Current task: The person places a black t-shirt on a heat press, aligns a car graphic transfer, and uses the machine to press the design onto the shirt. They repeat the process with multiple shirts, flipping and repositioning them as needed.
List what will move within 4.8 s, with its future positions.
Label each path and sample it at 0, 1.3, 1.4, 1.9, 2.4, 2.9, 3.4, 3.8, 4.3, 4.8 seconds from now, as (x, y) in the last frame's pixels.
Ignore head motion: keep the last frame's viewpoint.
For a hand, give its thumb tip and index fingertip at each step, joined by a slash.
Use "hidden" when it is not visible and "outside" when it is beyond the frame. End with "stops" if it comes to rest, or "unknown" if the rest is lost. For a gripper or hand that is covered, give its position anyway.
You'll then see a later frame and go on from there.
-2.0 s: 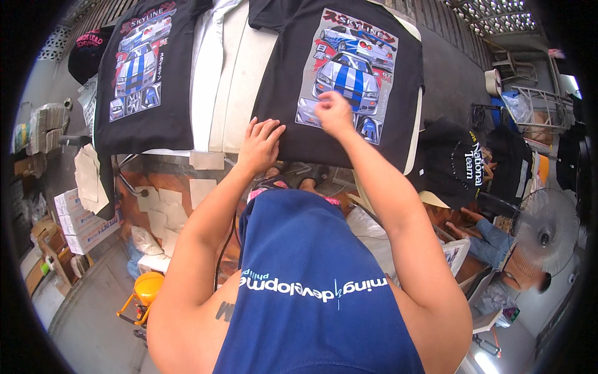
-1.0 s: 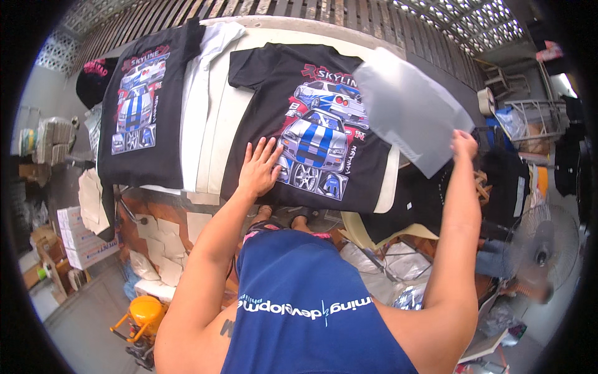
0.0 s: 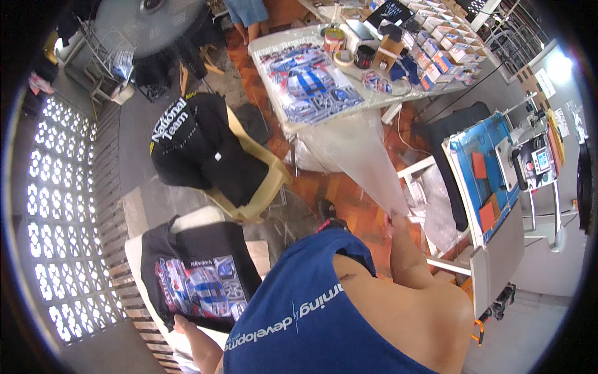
black t-shirt with large Skyline car print: (198, 276) (367, 218) (381, 227) (461, 292) (540, 262) (511, 270) (480, 272) (480, 261) stops
tiny clear logo film: hidden hidden hidden hidden hidden (515, 258) (515, 258) (515, 258) (512, 256) (509, 286)
left hand: (177, 316)/(179, 318) (361, 244)/(352, 234) (371, 232)/(363, 223) (454, 268)/(458, 263) (580, 204)/(581, 191) (491, 278)/(499, 277) (429, 288)/(437, 284) (424, 283)/(429, 278) (428, 286)/(431, 279) (434, 272)/(432, 269)
right hand: (391, 213)/(393, 206) (393, 234)/(381, 222) (398, 244)/(395, 231) (463, 313)/(466, 306) unknown

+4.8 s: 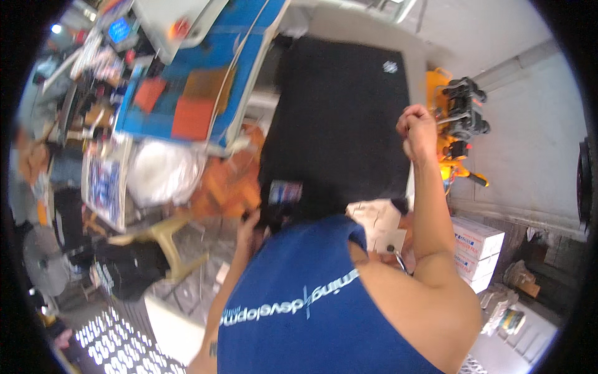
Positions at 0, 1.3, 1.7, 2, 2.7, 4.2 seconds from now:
black t-shirt with large Skyline car print: (336, 126) (340, 127) (342, 114) (335, 117) stops
small square clear transfer film: (285, 193) (296, 185) (349, 163) (386, 151) (340, 225) hidden
blue and white heat press head: (187, 61) (187, 61) (187, 61) (187, 61) (193, 36) (322, 44)
left hand: (257, 214)/(259, 208) (257, 203)/(270, 198) (262, 188)/(258, 175) (246, 182)/(244, 172) (172, 69)/(160, 58) (151, 158)/(153, 159)
right hand: (404, 118)/(406, 114) (299, 201)/(303, 196) (367, 169)/(368, 171) (406, 155)/(401, 159) (356, 224)/(356, 225) (365, 130)/(404, 139)

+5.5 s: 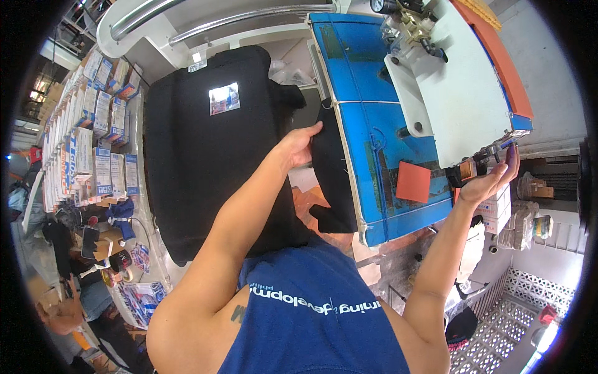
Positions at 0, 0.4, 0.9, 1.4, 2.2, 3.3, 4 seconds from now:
blue and white heat press head: (411, 122) (405, 110) (415, 109) stops
black t-shirt with small chest transfer: (215, 150) (215, 150) (215, 150) (215, 150) (215, 150) (215, 150) (213, 170)
left hand: (322, 125)/(329, 130) (274, 163)/(269, 173) (234, 236)/(219, 213) (226, 228)/(213, 209) (209, 218)/(198, 199) (162, 227)/(167, 221) (151, 256)/(155, 250)
right hand: (508, 166)/(514, 146) (509, 161)/(515, 144) (484, 142)/(491, 146) (441, 158)/(463, 136) (432, 177)/(461, 145) (319, 218)/(330, 204) (340, 236)/(340, 246)

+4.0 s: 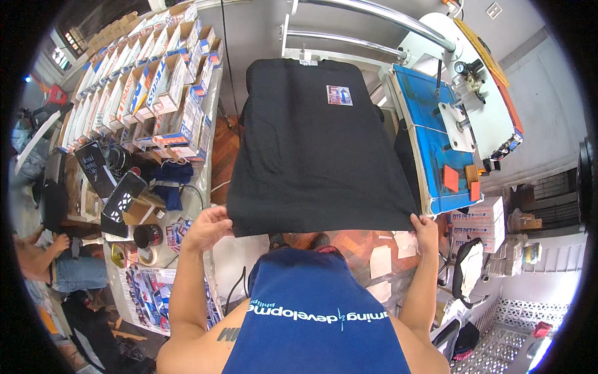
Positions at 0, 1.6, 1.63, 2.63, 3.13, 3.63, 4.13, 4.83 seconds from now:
black t-shirt with small chest transfer: (316, 150) (330, 93) (334, 84) (322, 128) (310, 141) (328, 138) (333, 132) (326, 114)
left hand: (229, 222)/(234, 217) outside outside (278, 142)/(276, 140) (277, 70)/(273, 70) (319, 66)/(310, 63) (302, 71)/(301, 69) (300, 131)/(295, 114)
right hand: (411, 216)/(410, 225) (475, 34)/(471, 35) (485, 29)/(480, 30) (391, 140)/(389, 139) (358, 96)/(357, 96) (345, 69)/(349, 60) (342, 69)/(344, 71) (369, 122)/(373, 114)

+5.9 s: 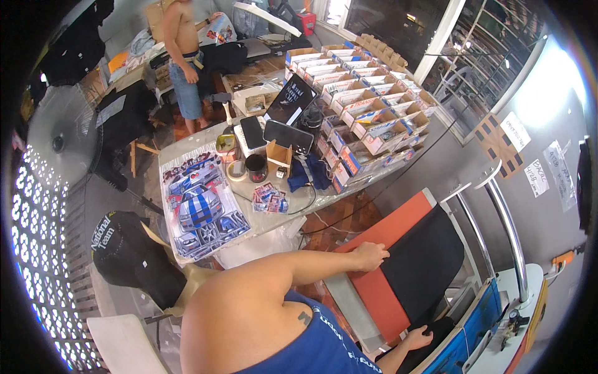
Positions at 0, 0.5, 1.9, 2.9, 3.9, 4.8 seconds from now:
small car graphic transfer: (270, 199) (270, 199) (270, 199) (270, 199) (296, 205) (298, 210)
left hand: (382, 262)/(386, 257) (379, 256)/(381, 255) (384, 267)/(395, 256) (366, 267)/(374, 259) (290, 204)/(293, 197) (294, 210)/(293, 198)
right hand: (428, 328)/(431, 334) (415, 318)/(399, 311) (422, 313)/(406, 309) (410, 329)/(412, 332) (364, 287)/(368, 283) (400, 284)/(406, 277)

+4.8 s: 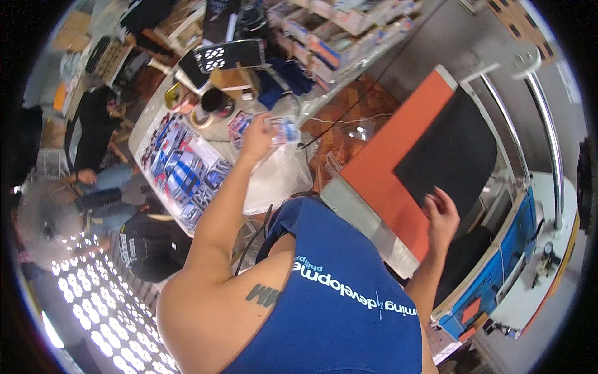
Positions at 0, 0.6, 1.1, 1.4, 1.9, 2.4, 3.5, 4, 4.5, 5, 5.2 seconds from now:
small car graphic transfer: (283, 131) (271, 131) (258, 130) (258, 130) (258, 130) (258, 130) (258, 130) (258, 130) (258, 130) (258, 130) hidden
small label transfer: hidden hidden hidden hidden hidden hidden hidden hidden outside outside (412, 118)
left hand: (279, 132)/(273, 118) (306, 49)/(305, 42) outside outside outside outside (361, 3)/outside (358, 5)/(358, 2) (358, 4)/outside outside (410, 100)/(413, 97)
right hand: (429, 199)/(435, 189) (482, 226)/(472, 230) (427, 256)/(421, 260) (426, 241)/(422, 246) (411, 215)/(411, 219) (411, 210)/(412, 213) (406, 213)/(406, 214) (406, 212)/(407, 213) (405, 212)/(406, 212) (414, 212)/(414, 213) (408, 207)/(405, 209)

